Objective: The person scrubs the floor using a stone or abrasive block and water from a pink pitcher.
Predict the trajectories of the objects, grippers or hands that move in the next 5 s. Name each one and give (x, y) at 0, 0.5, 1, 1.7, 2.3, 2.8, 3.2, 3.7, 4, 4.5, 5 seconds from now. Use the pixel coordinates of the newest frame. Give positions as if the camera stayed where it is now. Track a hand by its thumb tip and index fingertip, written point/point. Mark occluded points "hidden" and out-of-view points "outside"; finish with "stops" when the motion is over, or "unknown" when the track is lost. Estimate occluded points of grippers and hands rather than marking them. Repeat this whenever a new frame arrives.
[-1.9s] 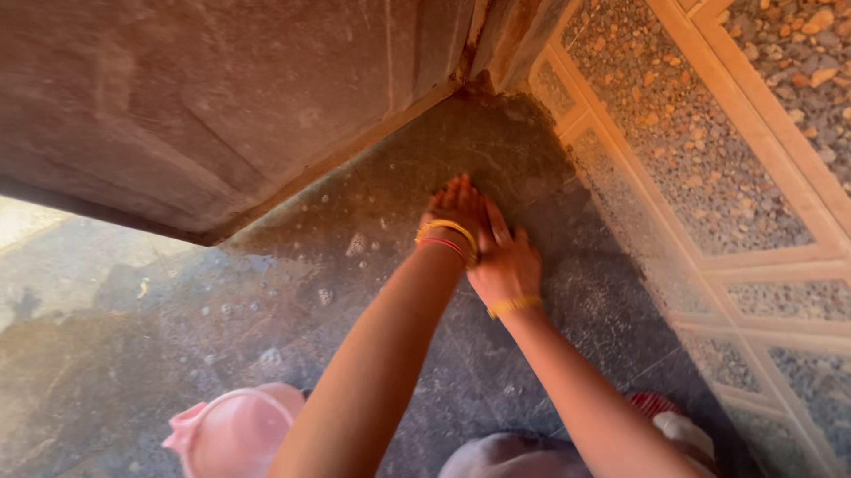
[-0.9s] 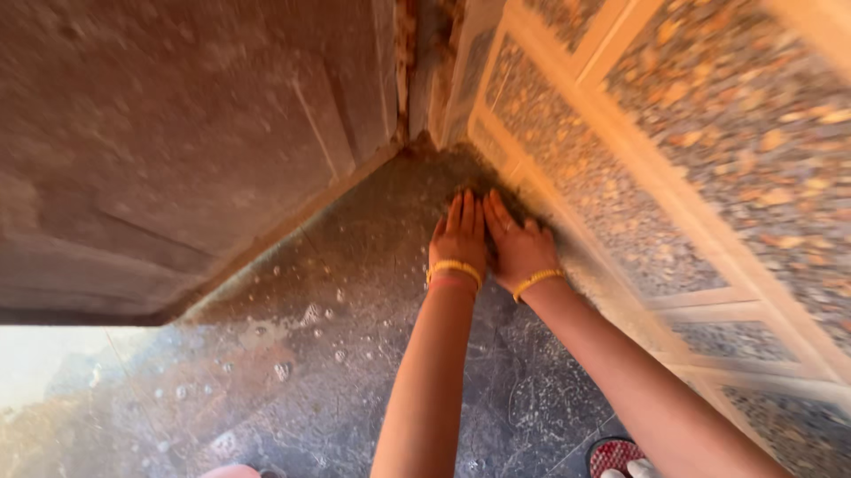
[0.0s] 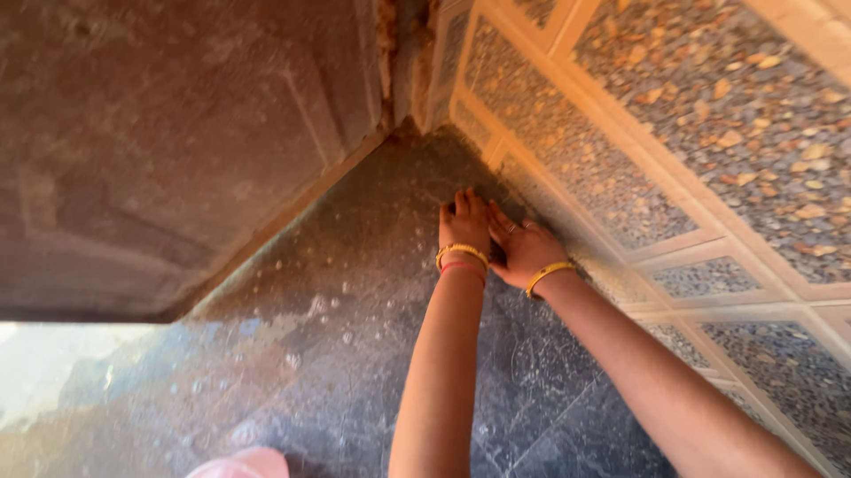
dark rectangular scrubbing block: (493, 239) (508, 241) (489, 298) (444, 258) (504, 244) (549, 257) (505, 199) (544, 251) (526, 253) (471, 255) (467, 312)
left hand: (483, 220)/(479, 195) (494, 229)/(491, 203) (491, 313)/(456, 270) (457, 280)/(432, 247) (515, 272)/(497, 240) (562, 286)/(548, 254) (512, 225)/(502, 199) (548, 283)/(538, 248) (535, 286)/(527, 260) (484, 282)/(473, 261) (489, 366)/(473, 329)
right hand: (487, 261)/(483, 211) (523, 273)/(502, 209) (506, 318)/(473, 276) (459, 283)/(435, 236) (509, 257)/(501, 223) (555, 279)/(552, 241) (513, 219)/(506, 183) (549, 269)/(546, 232) (531, 274)/(525, 236) (482, 275)/(470, 239) (483, 336)/(467, 295)

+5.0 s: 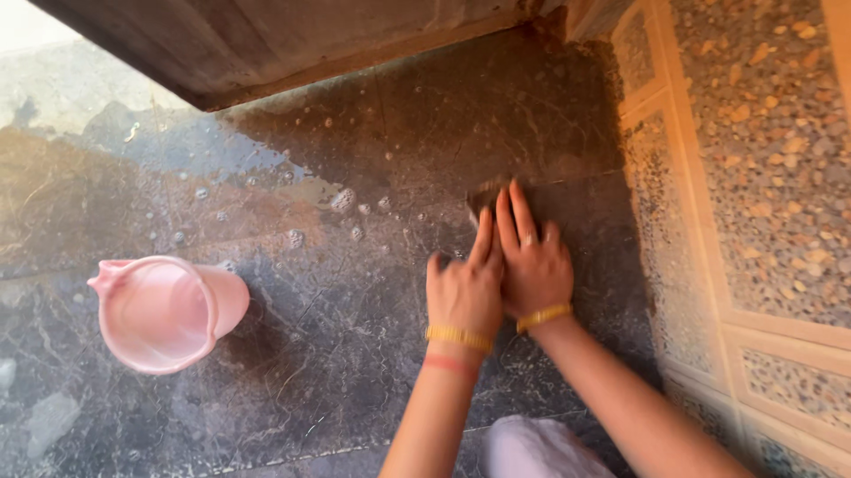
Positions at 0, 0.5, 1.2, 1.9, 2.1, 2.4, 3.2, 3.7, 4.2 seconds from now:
dark rectangular scrubbing block: (497, 212) (468, 172) (400, 179) (392, 201) (436, 241) (413, 129) (495, 146) (569, 134) (607, 235)
left hand: (490, 279)/(493, 234) (467, 221)/(464, 199) (412, 239)/(401, 208) (417, 248)/(406, 224) (472, 298)/(460, 281) (432, 170)/(431, 162) (503, 167)/(497, 150) (572, 169)/(572, 156) (600, 288)/(595, 274)
right hand: (500, 246)/(508, 195) (475, 200)/(470, 154) (418, 201)/(396, 151) (416, 240)/(382, 187) (454, 270)/(426, 232) (420, 151)/(408, 103) (495, 166)/(486, 128) (567, 150)/(579, 107) (590, 265)/(605, 230)

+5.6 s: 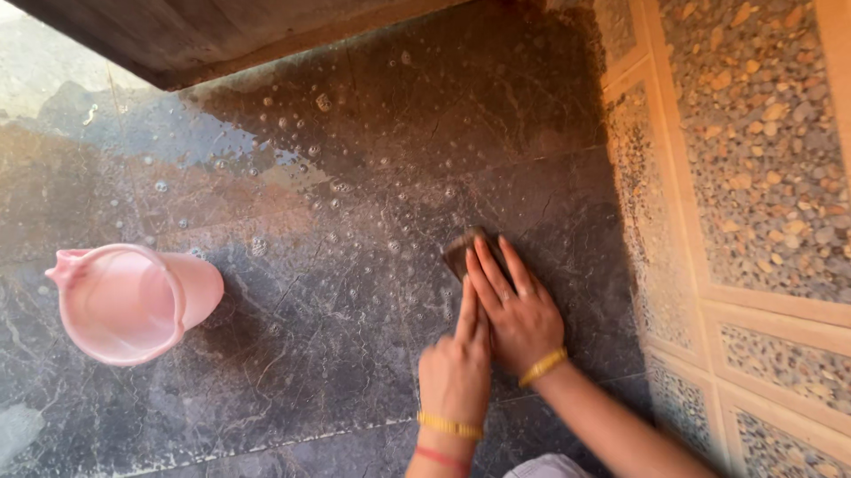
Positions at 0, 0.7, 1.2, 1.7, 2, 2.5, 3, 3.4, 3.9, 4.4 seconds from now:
dark rectangular scrubbing block: (477, 264) (449, 260) (438, 165) (469, 144) (492, 233) (490, 235) (504, 247) (549, 390) (595, 282) (623, 277)
left hand: (472, 340)/(473, 315) (448, 346)/(449, 316) (435, 217)/(420, 173) (481, 198)/(483, 159) (471, 257)/(474, 248) (433, 253)/(456, 220) (457, 279)/(489, 246) (466, 323)/(505, 298) (563, 286)/(620, 254) (596, 300)/(647, 251)
right hand: (478, 298)/(471, 250) (453, 291)/(441, 244) (437, 200)/(436, 145) (485, 189)/(472, 136) (473, 262)/(491, 217) (473, 264)/(498, 213) (481, 273)/(511, 231) (517, 393)/(564, 362) (557, 292)/(590, 251) (600, 323)/(622, 293)

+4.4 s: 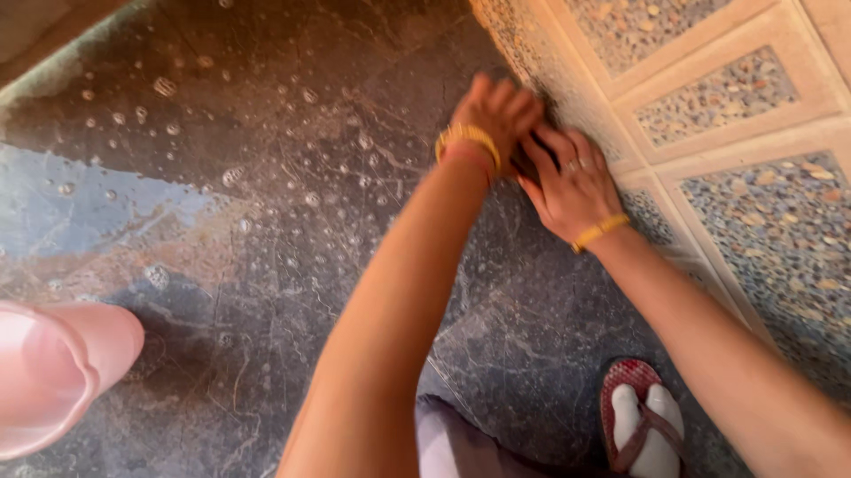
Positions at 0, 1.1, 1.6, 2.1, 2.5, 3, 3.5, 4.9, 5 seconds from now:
dark rectangular scrubbing block: (525, 133) (383, 245) (300, 219) (344, 355) (293, 224) (301, 284) (345, 322) (354, 103) (373, 166)
left hand: (517, 171)/(535, 103) (382, 259)/(359, 215) (328, 242)/(276, 201) (367, 374)/(330, 327) (325, 252)/(272, 210) (325, 300)/(279, 256) (366, 339)/(329, 286) (351, 116)/(347, 62) (358, 171)/(365, 119)
right hand: (526, 181)/(528, 141) (386, 257)/(390, 225) (303, 205)/(314, 187) (331, 332)/(353, 326) (273, 202)/(301, 201) (282, 255)/(304, 251) (333, 293)/(355, 286) (352, 155)/(351, 95) (371, 213)/(363, 159)

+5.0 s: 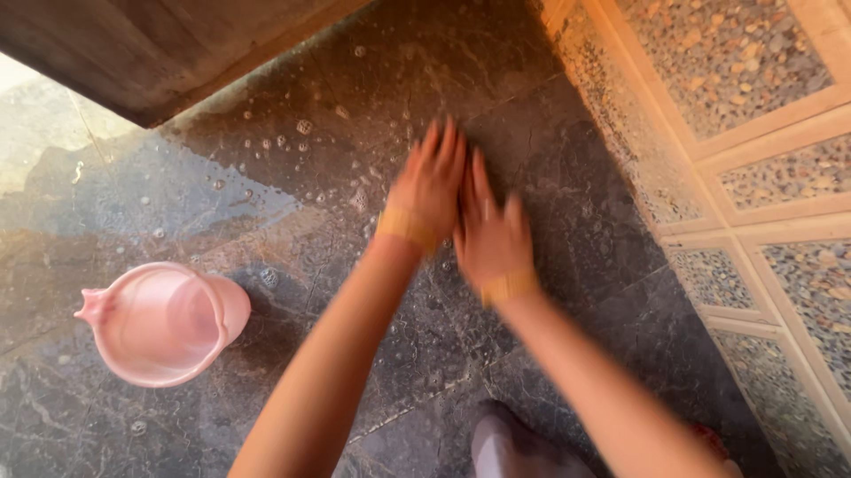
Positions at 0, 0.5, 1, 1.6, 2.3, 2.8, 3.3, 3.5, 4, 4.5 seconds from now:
dark rectangular scrubbing block: (464, 179) (360, 176) (380, 238) (311, 108) (532, 95) (628, 217) (556, 62) (555, 49) (580, 305) (490, 190)
left hand: (450, 183)/(464, 137) (352, 194)/(345, 137) (374, 254)/(369, 204) (320, 111)/(298, 71) (526, 101)/(530, 64) (592, 234)/(613, 199) (548, 76)/(551, 36) (548, 56)/(549, 14) (544, 309)/(554, 272) (475, 193)/(481, 141)
right hand: (454, 223)/(457, 172) (370, 222)/(368, 161) (396, 286)/(385, 229) (318, 164)/(306, 101) (511, 129)/(531, 73) (606, 258)/(625, 208) (534, 109)/(552, 47) (541, 103)/(552, 47) (572, 347)/(575, 302) (482, 226)/(501, 178)

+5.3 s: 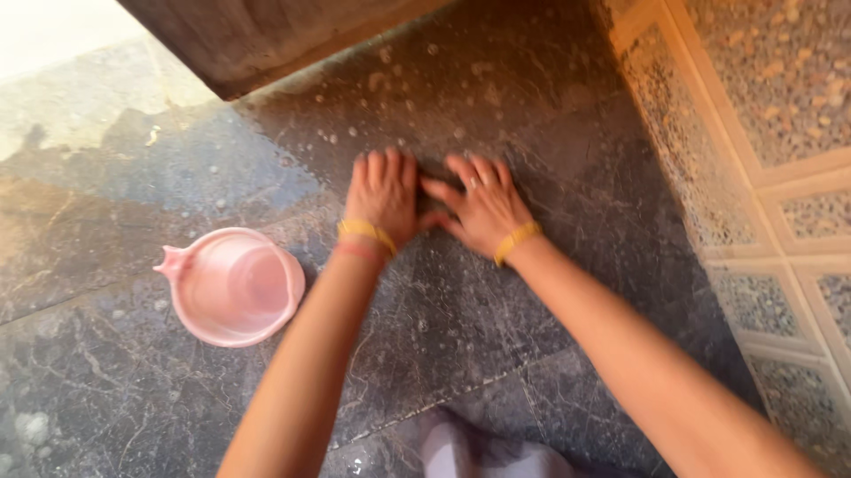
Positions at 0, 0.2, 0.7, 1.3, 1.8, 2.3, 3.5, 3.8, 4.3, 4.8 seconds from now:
dark rectangular scrubbing block: (428, 194) (441, 271) (385, 127) (343, 43) (318, 51) (265, 84) outside (552, 96) outside (525, 24)
left hand: (441, 219)/(404, 155) (461, 296)/(407, 224) (364, 142)/(338, 101) (314, 74)/(302, 31) (343, 92)/(295, 41) (292, 138)/(254, 94) outside (548, 131)/(543, 89) (562, 32)/outside (522, 77)/(517, 34)
right hand: (436, 220)/(424, 180) (449, 305)/(435, 265) (393, 148)/(363, 117) (350, 76)/(316, 37) (335, 88)/(306, 53) (285, 113)/(250, 78) (475, 18)/outside (547, 127)/(554, 70) (566, 18)/outside (529, 53)/(532, 8)

